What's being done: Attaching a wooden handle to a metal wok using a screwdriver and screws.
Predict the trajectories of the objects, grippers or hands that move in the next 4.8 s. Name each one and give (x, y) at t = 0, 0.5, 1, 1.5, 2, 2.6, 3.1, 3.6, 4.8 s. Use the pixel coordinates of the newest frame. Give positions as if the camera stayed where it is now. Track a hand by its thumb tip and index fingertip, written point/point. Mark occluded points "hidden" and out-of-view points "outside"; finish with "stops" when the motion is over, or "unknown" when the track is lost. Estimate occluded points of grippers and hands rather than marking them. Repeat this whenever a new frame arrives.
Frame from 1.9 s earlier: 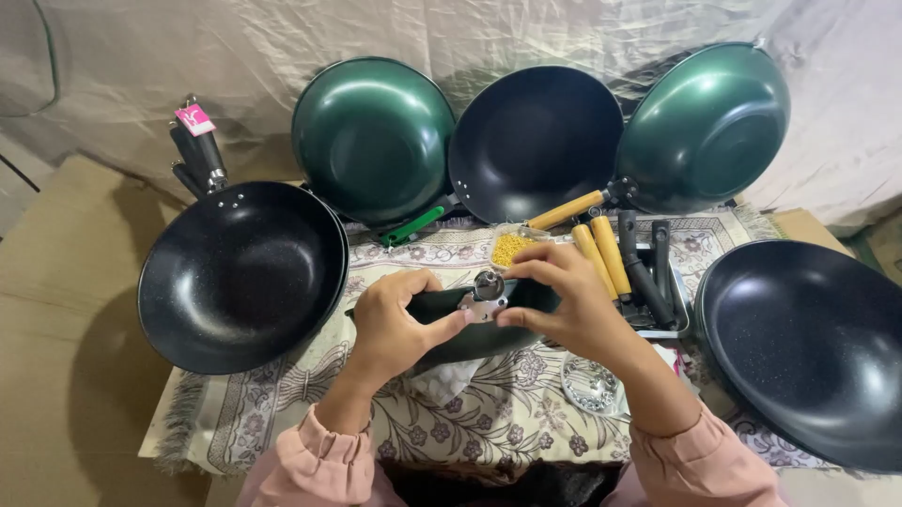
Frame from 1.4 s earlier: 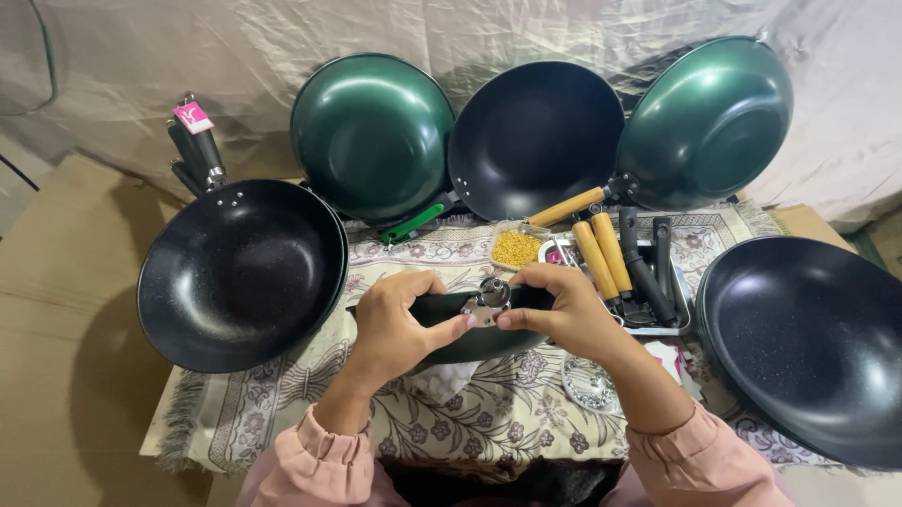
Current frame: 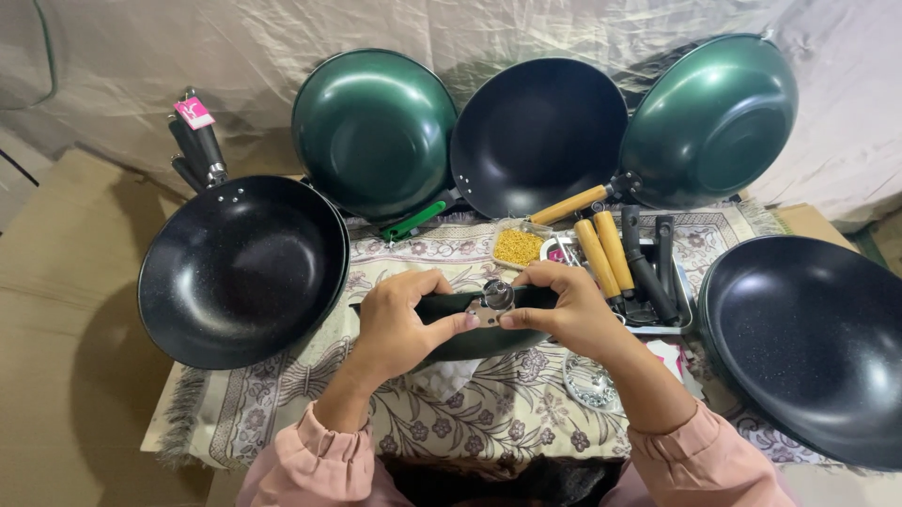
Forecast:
green wok without handle: (465, 335) (466, 335) (467, 336) (468, 336) (470, 338) (475, 338) (484, 323) (486, 321) (477, 326)
left hand: (471, 319)/(449, 309) (473, 321)/(448, 311) (472, 318)/(449, 312) (475, 321)/(451, 311) (482, 308)/(458, 308) (489, 313)/(462, 311) (486, 307)/(457, 309) (486, 304)/(456, 309) (491, 316)/(458, 316)
right hand: (504, 321)/(509, 302) (502, 323)/(510, 304) (501, 327)/(510, 306) (501, 328)/(508, 305) (498, 331)/(506, 309) (504, 329)/(509, 302) (582, 282)/(577, 266) (590, 366)/(574, 365) (595, 322)/(589, 315)

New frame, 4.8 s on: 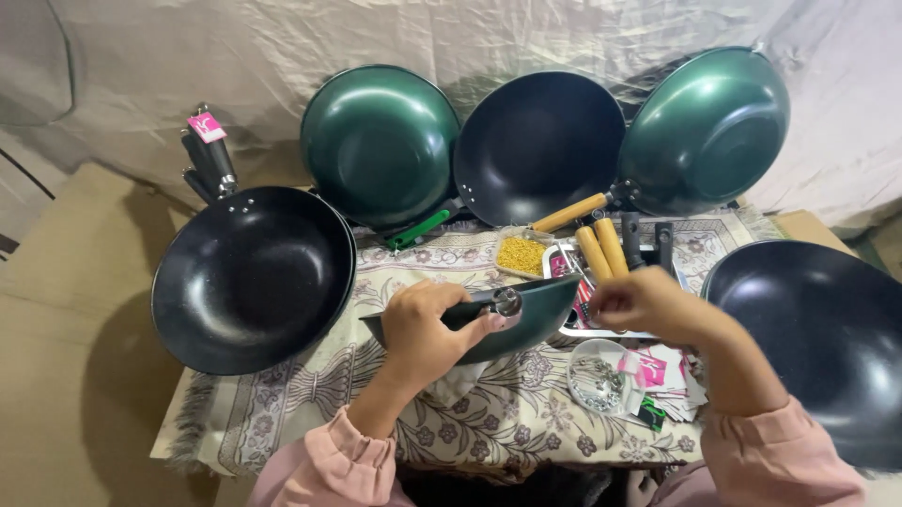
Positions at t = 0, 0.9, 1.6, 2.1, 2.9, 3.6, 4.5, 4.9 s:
left hand: (499, 317)/(468, 317) (499, 316)/(468, 317) (498, 315)/(466, 317) (498, 315)/(467, 318) (497, 334)/(483, 340) (496, 322)/(486, 317) stops
right hand: (600, 323)/(594, 317) (494, 320)/(487, 318) (495, 285)/(480, 297) (507, 313)/(463, 274) (512, 320)/(476, 276) (594, 309)/(601, 302) (596, 373)/(593, 374) (598, 368)/(597, 369)

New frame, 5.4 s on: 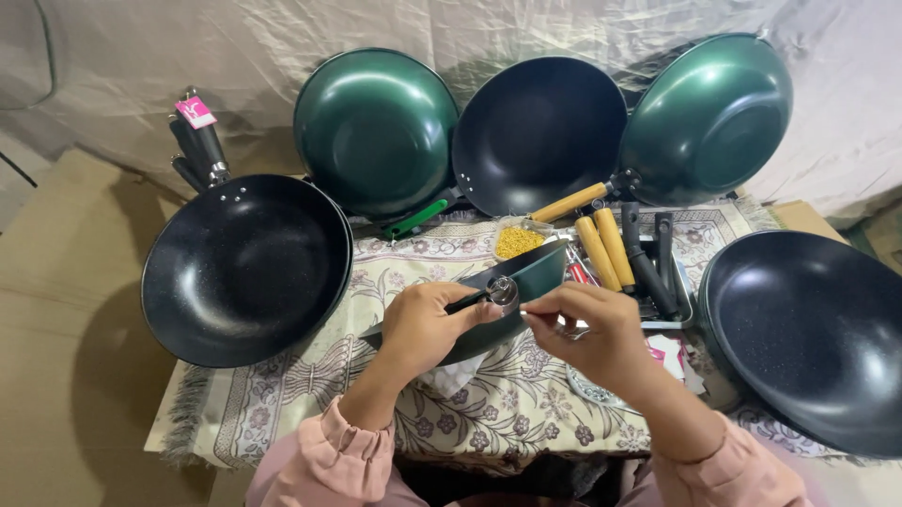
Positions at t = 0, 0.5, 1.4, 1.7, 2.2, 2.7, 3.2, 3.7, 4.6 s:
right hand: (529, 318)/(528, 312) (508, 319)/(502, 321) (505, 320)/(503, 317) (506, 318)/(508, 314) (502, 318)/(507, 317) (507, 321)/(505, 319) (505, 319)/(505, 317) (502, 326)/(506, 315) (495, 329)/(511, 316)

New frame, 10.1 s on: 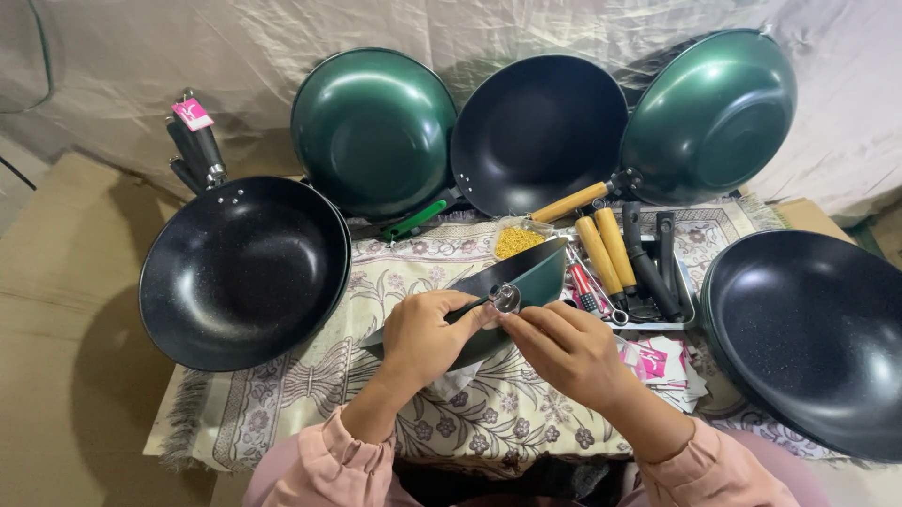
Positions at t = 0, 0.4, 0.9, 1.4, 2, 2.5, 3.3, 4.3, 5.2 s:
left hand: (495, 301)/(487, 310) (495, 305)/(486, 308) (492, 309)/(485, 308) (493, 306)/(484, 308) (491, 307)/(484, 308) (494, 306)/(484, 312) (495, 308)/(486, 313) (494, 311)/(489, 311) (494, 329)/(487, 313)

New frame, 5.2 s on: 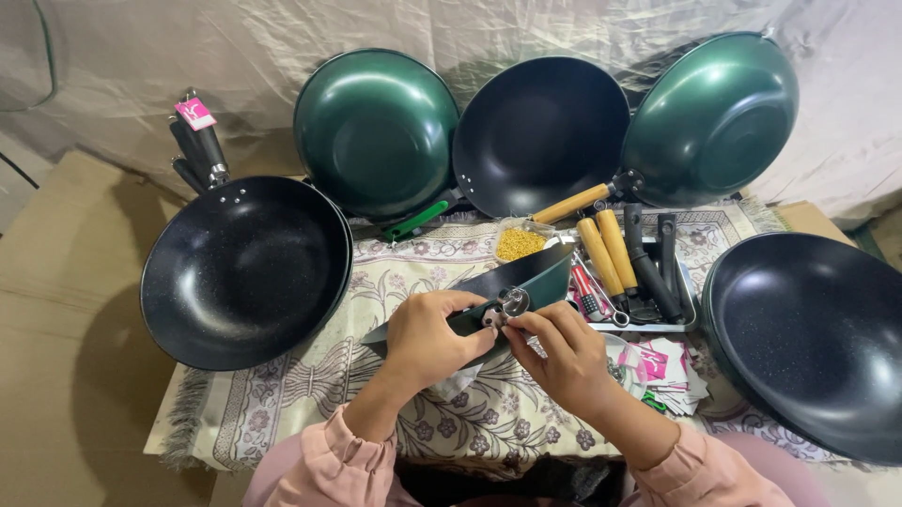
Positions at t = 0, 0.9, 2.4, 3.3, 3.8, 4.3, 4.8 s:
metal handle bracket: (510, 304) (512, 302) (524, 299) (526, 303) (525, 303) (525, 308) (526, 316)
small metal nut: (503, 323) (505, 322) (520, 317) (521, 321) (520, 322) (519, 325) (521, 331)
small silver screw: hidden hidden hidden hidden hidden (585, 300) (504, 263)
right hand: (511, 323)/(513, 323) (513, 323)/(511, 323) (584, 309)/(581, 297) (574, 368)/(579, 367) (578, 368)/(585, 364) (585, 311)/(591, 306) (509, 271)/(514, 261)

